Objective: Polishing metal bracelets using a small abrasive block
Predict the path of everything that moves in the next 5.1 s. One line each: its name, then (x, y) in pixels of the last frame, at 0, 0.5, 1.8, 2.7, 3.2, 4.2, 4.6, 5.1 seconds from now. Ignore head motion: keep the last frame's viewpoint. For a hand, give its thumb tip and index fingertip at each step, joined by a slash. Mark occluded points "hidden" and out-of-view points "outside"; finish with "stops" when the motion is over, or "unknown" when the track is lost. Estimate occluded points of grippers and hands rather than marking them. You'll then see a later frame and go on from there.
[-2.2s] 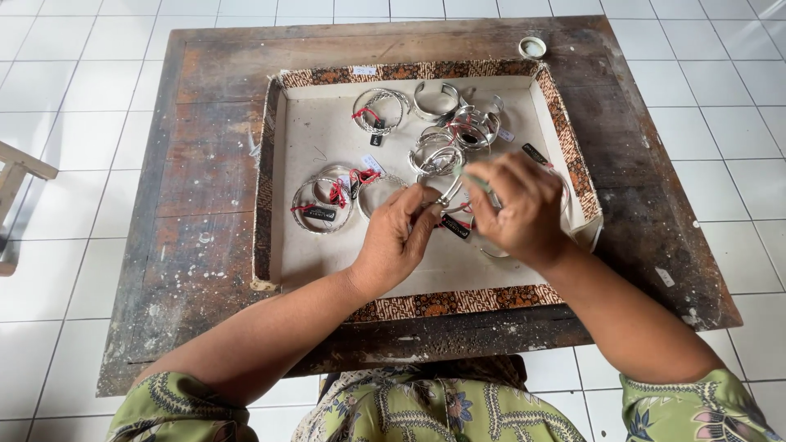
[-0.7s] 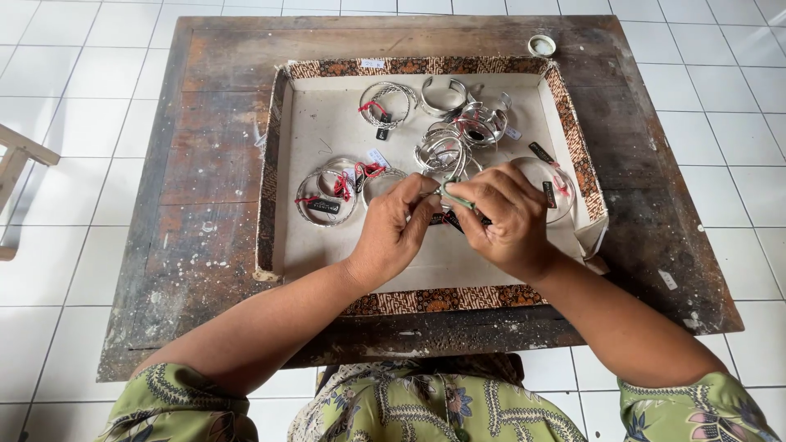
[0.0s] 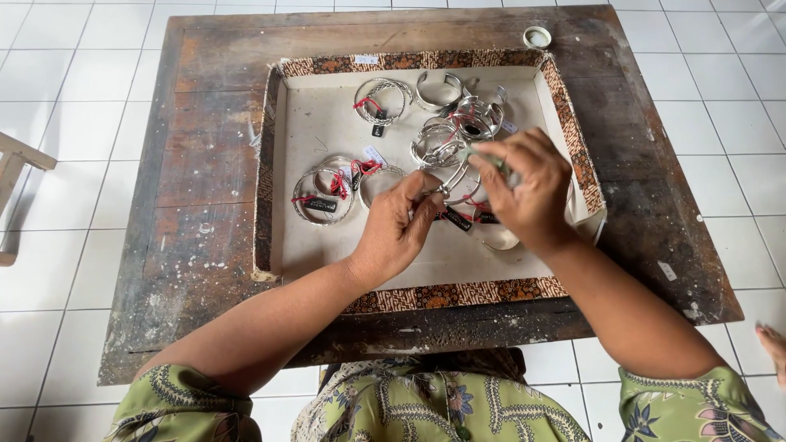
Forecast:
small green polishing pad: (494, 162) (485, 166) (485, 166) (511, 128) (496, 161) (489, 174) (481, 177) (487, 181)
left hand: (438, 193)/(441, 199) (440, 193)/(442, 198) (441, 194)/(442, 195) (428, 187)/(430, 202) (424, 188)/(437, 203) (448, 200)/(451, 196) (449, 205)/(451, 203) (453, 207)/(453, 209)
right hand: (480, 158)/(479, 149) (481, 166)/(474, 160) (476, 162)/(471, 158) (529, 120)/(525, 121) (473, 170)/(470, 147) (475, 179)/(473, 168) (475, 178)/(468, 173) (485, 181)/(475, 179)

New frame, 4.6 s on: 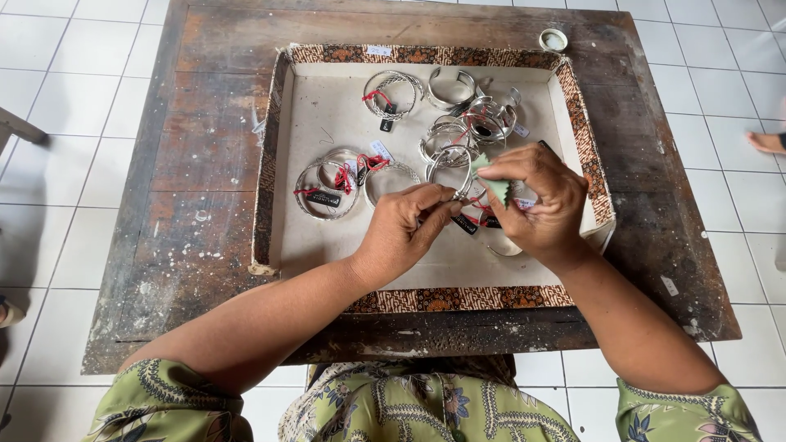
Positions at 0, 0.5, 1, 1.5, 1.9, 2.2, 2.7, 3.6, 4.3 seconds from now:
small green polishing pad: (493, 179) (498, 184) (511, 154) (471, 181) (477, 222) (506, 228) (500, 171) (486, 183) (456, 182)
double-band silver bracelet: (452, 173) (457, 178) (464, 177) (450, 176) (460, 219) (479, 227) (478, 191) (470, 202) (451, 211)
left hand: (456, 206)/(458, 204) (460, 209)/(460, 210) (465, 209)/(465, 213) (459, 205)/(452, 205) (466, 223)/(456, 213) (470, 238)/(471, 244) (461, 211)/(468, 211) (466, 223)/(473, 231) (455, 213)/(463, 225)
right hand: (486, 180)/(480, 175) (496, 183)/(486, 181) (499, 157)/(500, 150) (461, 203)/(455, 193) (465, 228)/(481, 225) (498, 220)/(505, 252) (507, 147)/(476, 162) (489, 180)/(485, 168) (465, 210)/(428, 184)

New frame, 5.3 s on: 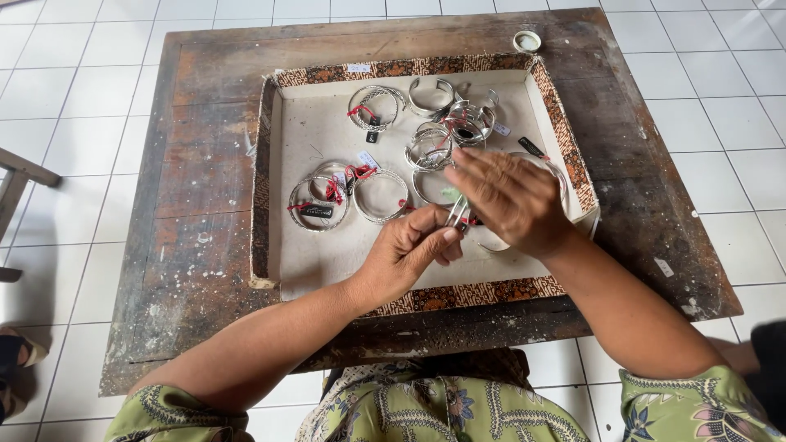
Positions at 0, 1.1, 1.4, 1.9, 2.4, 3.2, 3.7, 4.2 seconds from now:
small green polishing pad: (451, 195) (456, 197) (477, 179) (430, 238) (449, 197) (446, 190) (460, 177) (457, 179)
double-band silver bracelet: (458, 212) (455, 212) (464, 198) (423, 199) (424, 192) (445, 203) (441, 198) (441, 198)
left hand: (454, 233)/(461, 239) (456, 231)/(460, 241) (443, 220)/(453, 220) (422, 191)/(425, 145) (438, 209)/(430, 147) (468, 241)/(442, 159) (418, 187)/(412, 135) (314, 173)/(307, 171)
right hand: (465, 187)/(447, 172) (458, 193)/(442, 164) (472, 191)/(457, 174) (427, 235)/(416, 222) (443, 202)/(450, 195) (445, 187)/(444, 174) (459, 175)/(450, 166) (461, 176)/(448, 168)

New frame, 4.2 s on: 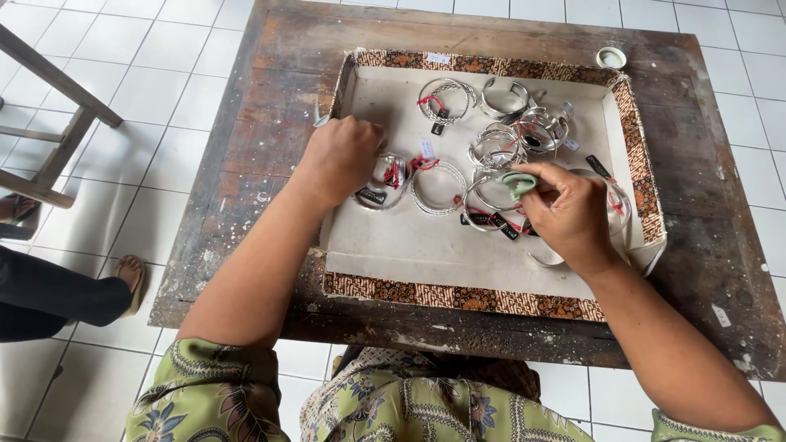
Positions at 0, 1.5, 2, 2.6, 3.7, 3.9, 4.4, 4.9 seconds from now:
small green polishing pad: (518, 184) (566, 157) (567, 153) (527, 158) (554, 149) (561, 151) (539, 157) (566, 152)
twisted silver bangle: (378, 182) (494, 143) (536, 149) (512, 162) (545, 168) (550, 169) (555, 174) (549, 185)
left hand: (371, 155)/(364, 150) (497, 177)/(487, 166) (526, 182)/(522, 178) (515, 175)/(518, 179) (528, 192)/(523, 192) (530, 194)/(531, 195) (543, 210)/(538, 212) (539, 203)/(542, 210)
right hand: (523, 182)/(512, 171) (568, 151)/(562, 131) (565, 153)/(561, 128) (533, 187)/(496, 146) (570, 151)/(556, 135) (567, 150)/(557, 132) (545, 153)/(537, 146) (558, 175)/(543, 162)

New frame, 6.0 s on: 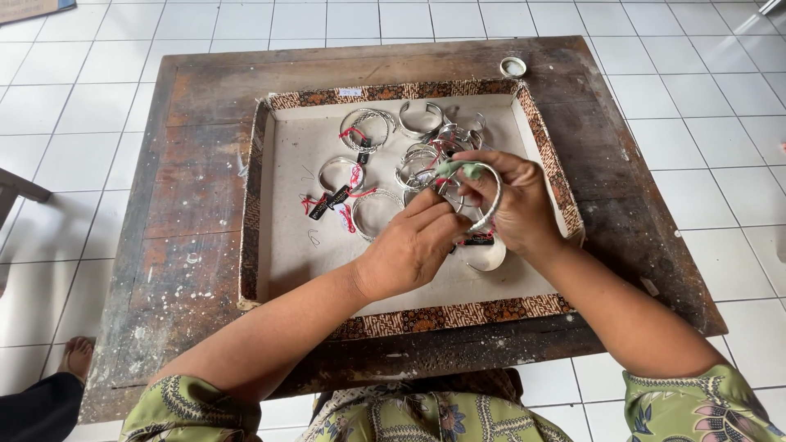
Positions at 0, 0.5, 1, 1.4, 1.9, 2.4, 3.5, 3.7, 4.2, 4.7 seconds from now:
small green polishing pad: (458, 169) (481, 162) (471, 166) (482, 157) (453, 179) (480, 167) (471, 166) (450, 183) (475, 164) (470, 164)
left hand: (464, 234)/(467, 233) (454, 216)/(464, 225) (473, 234)/(469, 237) (462, 218)/(465, 232) (475, 239)/(466, 240) (465, 211)/(469, 225) (466, 231)/(470, 231) (474, 239)/(476, 235) (469, 220)/(471, 229) (471, 223)/(483, 222)
right hand: (462, 175)/(459, 162) (486, 167)/(473, 159) (479, 170)/(474, 161) (480, 173)/(463, 162) (450, 184)/(447, 172) (485, 169)/(472, 155) (473, 167)/(470, 154) (451, 183)/(446, 176) (482, 167)/(478, 156) (486, 164)/(473, 151)

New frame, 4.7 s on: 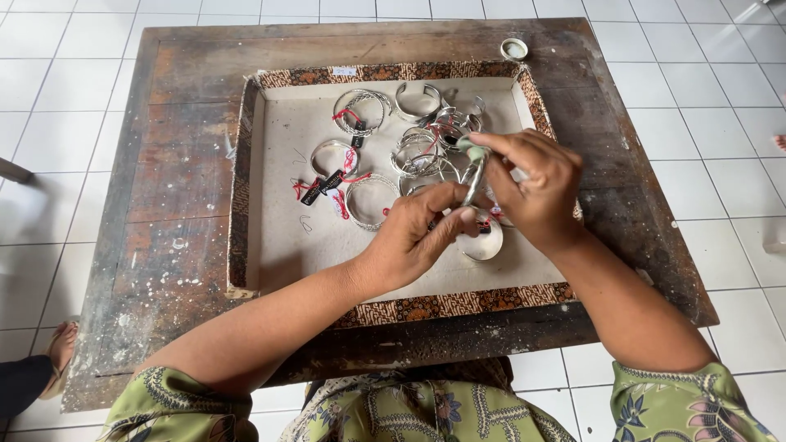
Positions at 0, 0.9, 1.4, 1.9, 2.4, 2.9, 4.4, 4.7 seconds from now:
twisted silver bangle: (473, 183) (465, 185) (470, 176) (474, 175) (461, 165) (460, 161) (466, 165) (456, 171)
left hand: (473, 211)/(485, 211) (461, 202)/(474, 222) (465, 215)/(482, 208) (469, 210)/(472, 226) (447, 185)/(462, 204) (441, 183)/(460, 199) (458, 192)/(458, 211) (446, 182)/(458, 203)
right hand: (489, 150)/(476, 137) (486, 161)/(469, 150) (463, 156)/(460, 147) (471, 152)/(463, 145) (477, 143)/(473, 136) (489, 146)/(473, 133) (462, 151)/(462, 150) (472, 160)/(461, 152)

